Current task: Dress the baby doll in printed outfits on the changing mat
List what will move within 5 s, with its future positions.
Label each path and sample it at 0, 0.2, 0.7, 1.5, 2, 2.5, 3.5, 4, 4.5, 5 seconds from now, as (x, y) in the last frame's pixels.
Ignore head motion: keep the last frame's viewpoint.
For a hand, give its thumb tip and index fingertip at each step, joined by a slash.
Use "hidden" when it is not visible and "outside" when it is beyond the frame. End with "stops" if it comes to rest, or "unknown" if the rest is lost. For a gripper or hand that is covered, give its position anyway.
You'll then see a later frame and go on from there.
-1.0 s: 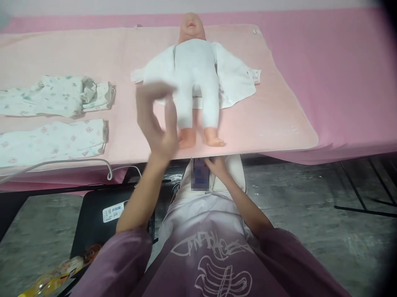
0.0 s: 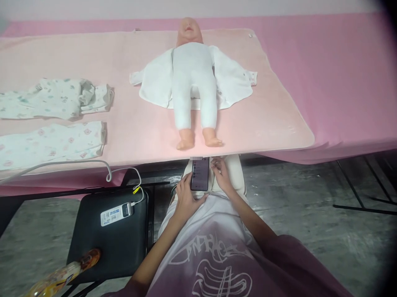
right hand: (212, 164)/(213, 159) (210, 165)/(212, 159) (206, 164)/(211, 161) (212, 167)/(212, 160) (210, 169)/(210, 159) (208, 168)/(209, 158) (208, 165)/(208, 157) (206, 164)/(198, 158) (208, 165)/(198, 158) (206, 167)/(195, 159)

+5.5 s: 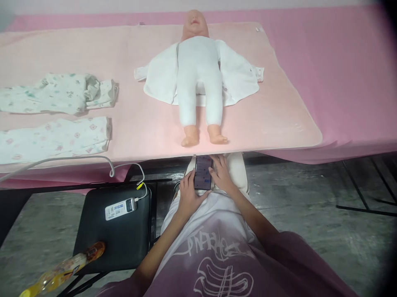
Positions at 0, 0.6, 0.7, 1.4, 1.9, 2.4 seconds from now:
right hand: (210, 167)/(207, 154) (208, 181)/(212, 160) (208, 183)/(212, 160) (209, 182)/(211, 161) (209, 181)/(207, 166) (221, 179)/(217, 168)

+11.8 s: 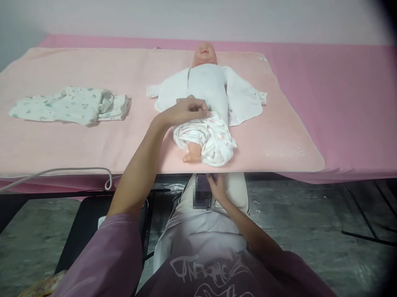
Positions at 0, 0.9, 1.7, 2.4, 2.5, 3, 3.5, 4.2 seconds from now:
right hand: (207, 173)/(209, 168) (214, 183)/(215, 173) (206, 182)/(214, 174) (212, 183)/(215, 173) (211, 183)/(214, 173) (209, 184)/(214, 172) (211, 179)/(215, 177) (207, 183)/(215, 177)

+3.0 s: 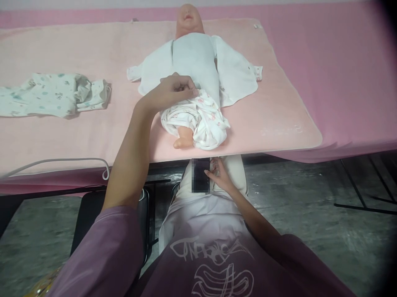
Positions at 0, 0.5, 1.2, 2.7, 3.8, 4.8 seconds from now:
left hand: (200, 93)/(193, 99) (199, 94)/(193, 99) (199, 94)/(192, 99) (198, 96)/(192, 99) (200, 94)/(192, 100) (207, 98)/(201, 94)
right hand: (206, 171)/(210, 158) (206, 165)/(212, 163) (203, 169)/(212, 163) (194, 156)/(200, 148) (195, 157)/(199, 149) (224, 110)/(223, 78)

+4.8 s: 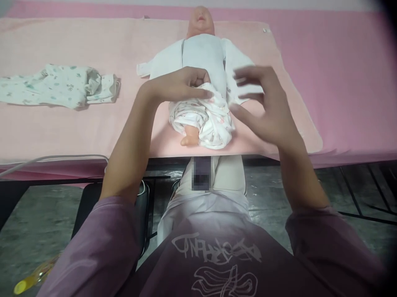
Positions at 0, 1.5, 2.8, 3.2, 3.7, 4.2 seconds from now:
white baby pants with pink animal print: (205, 117) (201, 111) (200, 104) stops
left hand: (215, 98)/(209, 94) (200, 90)/(199, 96) (198, 98)/(202, 98) (200, 102)/(205, 99) (197, 103)/(205, 97) (197, 99)/(206, 96)
right hand: (231, 111)/(233, 81) (210, 106)/(207, 109) (208, 76)/(208, 93) (212, 87)/(204, 95) (212, 96)/(202, 99) (212, 110)/(205, 107)

